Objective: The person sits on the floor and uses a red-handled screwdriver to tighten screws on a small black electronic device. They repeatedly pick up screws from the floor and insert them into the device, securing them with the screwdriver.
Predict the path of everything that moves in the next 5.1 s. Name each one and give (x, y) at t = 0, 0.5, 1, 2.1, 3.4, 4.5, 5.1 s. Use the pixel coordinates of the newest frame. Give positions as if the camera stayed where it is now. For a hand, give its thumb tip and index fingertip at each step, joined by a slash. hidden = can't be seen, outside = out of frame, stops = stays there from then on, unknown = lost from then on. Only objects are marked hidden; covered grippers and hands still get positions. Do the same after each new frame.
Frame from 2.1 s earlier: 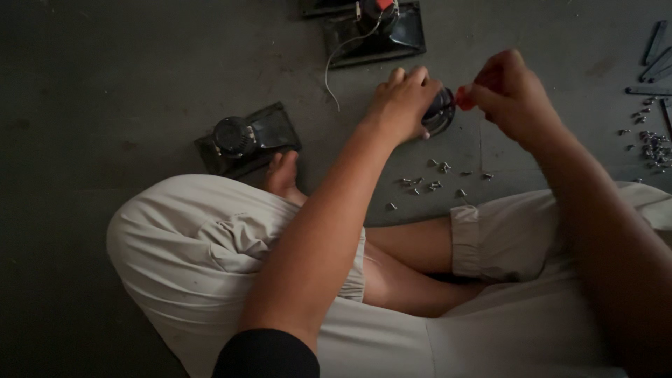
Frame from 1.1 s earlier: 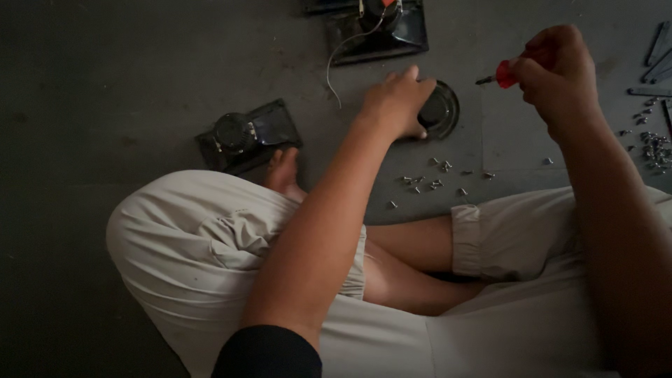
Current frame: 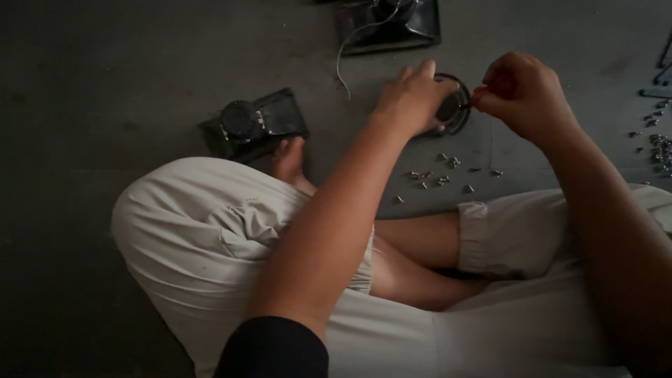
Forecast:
red-handled screwdriver: (491, 92) (492, 93) (488, 94) (497, 98) (484, 98) stops
round black speaker: (444, 105) (449, 104) (449, 104) (458, 100) (452, 102) (449, 106) (430, 110)
left hand: (437, 128)/(455, 83) (441, 129)/(460, 84) (441, 131)/(458, 86) (451, 115)/(463, 85) (443, 124)/(462, 82) (440, 128)/(455, 88) (426, 128)/(441, 92)
right hand: (475, 100)/(492, 80) (483, 97)/(495, 80) (476, 100)/(490, 81) (485, 93)/(508, 90) (480, 99)/(486, 81) (472, 97)/(489, 57) (450, 92)/(473, 84)

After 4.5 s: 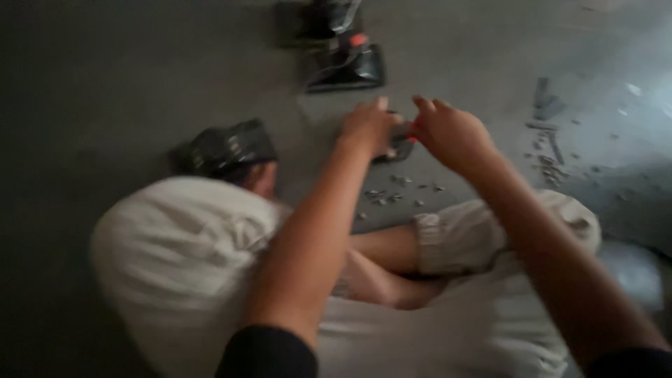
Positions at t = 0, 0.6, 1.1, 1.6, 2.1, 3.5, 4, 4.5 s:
round black speaker: (393, 139) (377, 142) (394, 138) (390, 138) stops
right hand: (411, 130)/(421, 100) (393, 126)/(411, 120) (416, 120)/(424, 115) (414, 135)/(430, 109) (413, 131)/(422, 102) (410, 124)/(421, 117) (402, 137)/(412, 117) (409, 140)/(411, 114)

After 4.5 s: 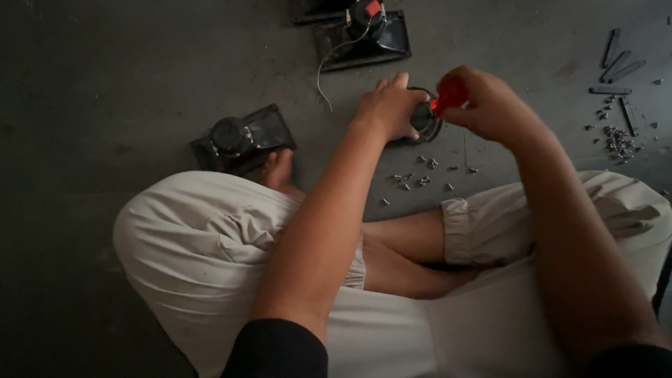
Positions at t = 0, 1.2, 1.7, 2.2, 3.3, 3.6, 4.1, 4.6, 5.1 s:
red-handled screwdriver: (448, 97) (445, 104) (445, 103) (453, 94) (436, 89) (429, 100) (450, 108) (459, 104) (460, 102)
right hand: (443, 116)/(445, 86) (434, 99)/(440, 77) (437, 99)/(450, 80) (446, 112)/(457, 73) (422, 99)/(437, 72) (417, 103)/(436, 78) (434, 113)/(451, 89) (445, 106)/(463, 87) (446, 106)/(464, 86)

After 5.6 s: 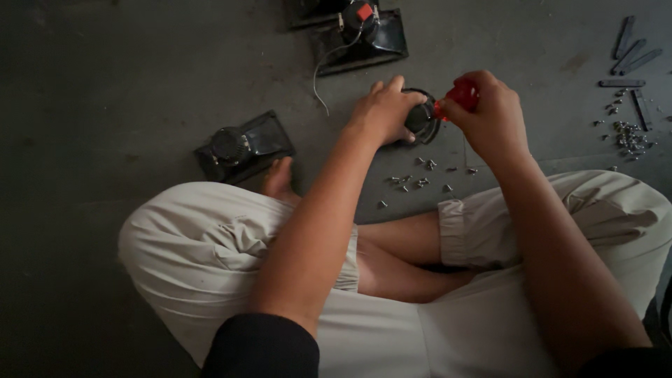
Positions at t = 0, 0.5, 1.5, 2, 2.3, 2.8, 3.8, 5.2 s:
red-handled screwdriver: (459, 99) (453, 103) (445, 93) (440, 96) (439, 103) (444, 100) (470, 114) (453, 119)
right hand: (441, 105)/(461, 81) (438, 111)/(453, 82) (420, 103)/(443, 78) (417, 107)/(439, 82) (428, 116)/(436, 81) (424, 103)/(437, 82) (454, 114)/(458, 102) (439, 122)/(441, 111)

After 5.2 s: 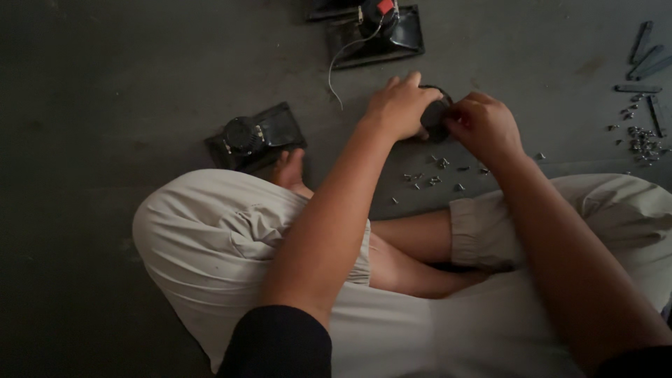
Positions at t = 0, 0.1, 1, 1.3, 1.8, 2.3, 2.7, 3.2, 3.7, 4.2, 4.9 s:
red-handled screwdriver: (463, 120) (462, 119) (536, 151) (495, 120) (466, 125) (466, 121) (462, 126) (529, 90) (494, 97) (501, 91) (476, 93)
round black speaker: (433, 113) (433, 114) (438, 107) (430, 104) (391, 100) (388, 92) (360, 94) (399, 80) (410, 72) (417, 67) (426, 72)
left hand: (422, 140)/(439, 96) (423, 139)/(441, 94) (431, 133)/(444, 80) (427, 119)/(433, 86) (395, 98)/(383, 76) (395, 93)/(383, 62) (367, 83)/(355, 70) (398, 78)/(375, 61) (380, 65)/(361, 32) (430, 74)/(401, 51) (418, 73)/(411, 45)
right hand: (449, 122)/(452, 111) (449, 123)/(453, 114) (514, 146)/(554, 112) (486, 113)/(495, 101) (454, 125)/(466, 122) (449, 127)/(462, 122) (453, 116)/(460, 110) (550, 65)/(546, 67) (513, 71)/(510, 82) (525, 70)/(512, 76) (493, 77)/(489, 77)

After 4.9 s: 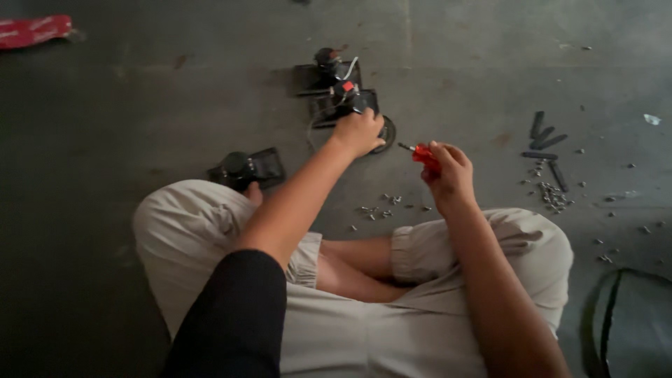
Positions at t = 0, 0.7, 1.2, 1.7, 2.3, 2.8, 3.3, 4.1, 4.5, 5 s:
red-handled screwdriver: (424, 156) (402, 146) (408, 140) (454, 124) (408, 152) (397, 162) (397, 165) (388, 164) (384, 164) (377, 155)
black rectangular horn tweeter: (248, 170) (248, 170) (257, 172) (339, 162) (338, 168) (335, 176) stops
left hand: (380, 141)/(376, 121) (374, 143)/(377, 130) (258, 191)/(275, 133) (348, 175)/(348, 154) (338, 184)/(350, 167) (340, 188)/(356, 169) (335, 181)/(377, 158) (351, 181)/(369, 159) stops
right hand: (435, 145)/(434, 146) (406, 154)/(405, 147) (419, 135)/(420, 136) (462, 115)/(455, 108) (412, 149)/(415, 144) (396, 162)/(403, 151) (395, 167)/(403, 155) (388, 158)/(391, 140) (382, 160)/(386, 141) (402, 168)/(378, 171)

